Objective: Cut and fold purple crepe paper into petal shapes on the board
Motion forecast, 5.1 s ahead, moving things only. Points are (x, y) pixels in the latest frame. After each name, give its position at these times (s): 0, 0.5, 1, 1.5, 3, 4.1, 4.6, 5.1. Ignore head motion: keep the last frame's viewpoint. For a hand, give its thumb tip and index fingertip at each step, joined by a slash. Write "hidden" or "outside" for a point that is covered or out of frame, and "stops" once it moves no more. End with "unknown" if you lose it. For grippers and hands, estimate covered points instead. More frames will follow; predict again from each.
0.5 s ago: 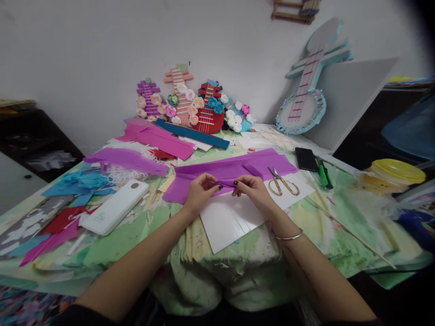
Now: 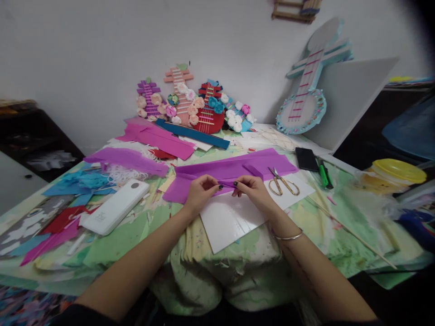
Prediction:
folded purple crepe paper petal: (226, 186) (226, 186) (226, 186) (224, 192) (224, 192) (252, 172) stops
left hand: (223, 186)/(218, 185) (223, 187)/(218, 177) (222, 185)/(221, 184) (226, 193)/(229, 190) (222, 195)/(226, 191) (258, 240)/(275, 221) unknown
right hand: (235, 183)/(233, 187) (233, 183)/(232, 188) (233, 185)/(227, 181) (228, 195)/(225, 192) (237, 194)/(230, 194) (259, 177)/(257, 176) stops

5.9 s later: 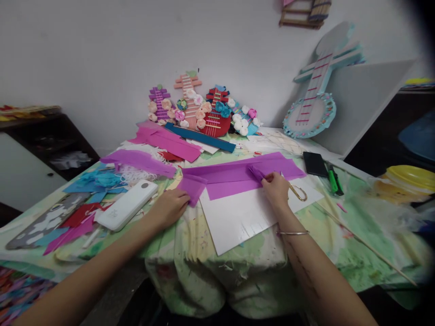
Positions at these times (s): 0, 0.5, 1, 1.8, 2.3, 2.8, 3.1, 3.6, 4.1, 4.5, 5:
purple crepe paper square: (190, 190) (206, 178) (231, 186) (231, 184) (231, 188) (230, 191) (230, 192) (230, 195) (229, 198) stops
left hand: (188, 202)/(192, 203) (206, 165)/(205, 161) (223, 182)/(222, 180) (223, 195)/(227, 176) (223, 193)/(229, 193) (222, 200)/(229, 199) (220, 201)/(225, 203) (221, 200)/(226, 203) stops
right hand: (265, 180)/(264, 179) (262, 180)/(263, 179) (246, 183)/(244, 174) (241, 190)/(234, 184) (239, 196)/(232, 187) (239, 200)/(236, 200) (242, 199)/(239, 198) (240, 197)/(233, 201) (234, 200)/(230, 196) (234, 200)/(233, 200) (235, 200)/(232, 202)

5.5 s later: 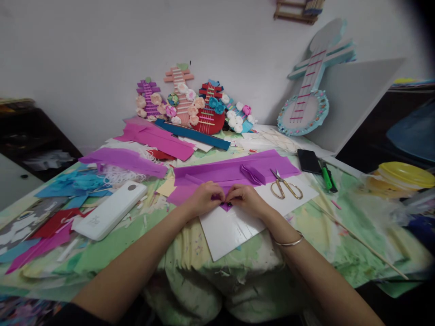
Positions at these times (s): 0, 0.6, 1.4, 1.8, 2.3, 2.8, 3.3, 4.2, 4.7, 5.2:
left hand: (220, 200)/(224, 203) (224, 213)/(228, 215) (222, 222)/(232, 213) (221, 223)/(231, 213) (219, 223)/(231, 213) (222, 220)/(229, 218) (220, 220)/(227, 218) (219, 218)/(228, 213) (221, 219)/(227, 216) (222, 223)/(232, 212)
right hand: (230, 201)/(223, 204) (229, 201)/(224, 204) (231, 201)/(225, 201) (232, 201)/(225, 199) (232, 200)/(225, 200) (234, 199)/(227, 198) (243, 194)/(232, 195) (232, 200)/(230, 200) stops

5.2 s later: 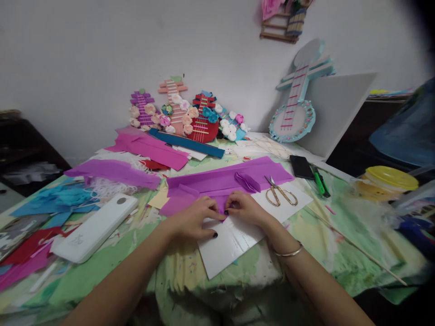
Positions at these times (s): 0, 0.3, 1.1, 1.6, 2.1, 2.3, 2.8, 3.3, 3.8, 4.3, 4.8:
left hand: (217, 235)/(228, 222) (216, 235)/(229, 223) (216, 234)/(228, 226) (215, 228)/(224, 225) (219, 213)/(216, 211) (220, 213)/(216, 212) (211, 210)/(216, 204) (205, 196)/(210, 193) (213, 196)/(213, 189) (215, 206)/(219, 188) (213, 193)/(216, 190)
right hand: (229, 210)/(226, 210) (229, 210)/(226, 210) (238, 204)/(229, 205) (225, 214)/(225, 213) (226, 214)/(225, 213) (225, 214)/(226, 214) (222, 220)/(226, 215) (229, 220)/(227, 220) (222, 206)/(223, 200) (227, 196)/(228, 196) (232, 195)/(226, 191)

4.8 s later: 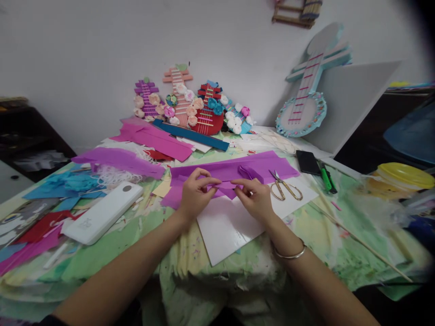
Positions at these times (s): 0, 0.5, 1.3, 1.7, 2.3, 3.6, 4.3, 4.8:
purple crepe paper square: (225, 188) (224, 192) (223, 198) (225, 202) stops
left hand: (218, 184)/(221, 181) (216, 198)/(221, 199) (212, 202)/(222, 208) (219, 203)/(226, 201) (220, 204)/(224, 202) (219, 205)/(223, 208) (221, 205)/(226, 210) (220, 213)/(228, 217)
right hand: (236, 186)/(231, 183) (235, 199)/(228, 194) (235, 203)/(229, 205) (233, 201)/(226, 203) (231, 202)/(227, 202) (229, 202)/(224, 205) stops

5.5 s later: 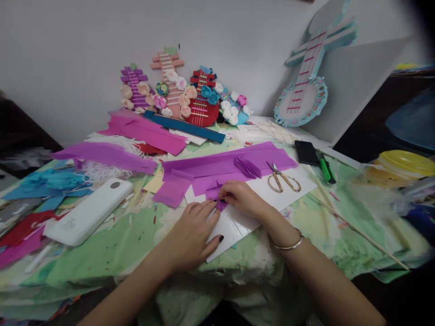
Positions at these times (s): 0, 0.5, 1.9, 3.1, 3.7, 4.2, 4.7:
right hand: (226, 197)/(219, 201) (226, 197)/(219, 201) (227, 197)/(220, 199) (236, 203)/(221, 201) (238, 223)/(220, 209) (238, 225)/(220, 210) (239, 225)/(222, 212)

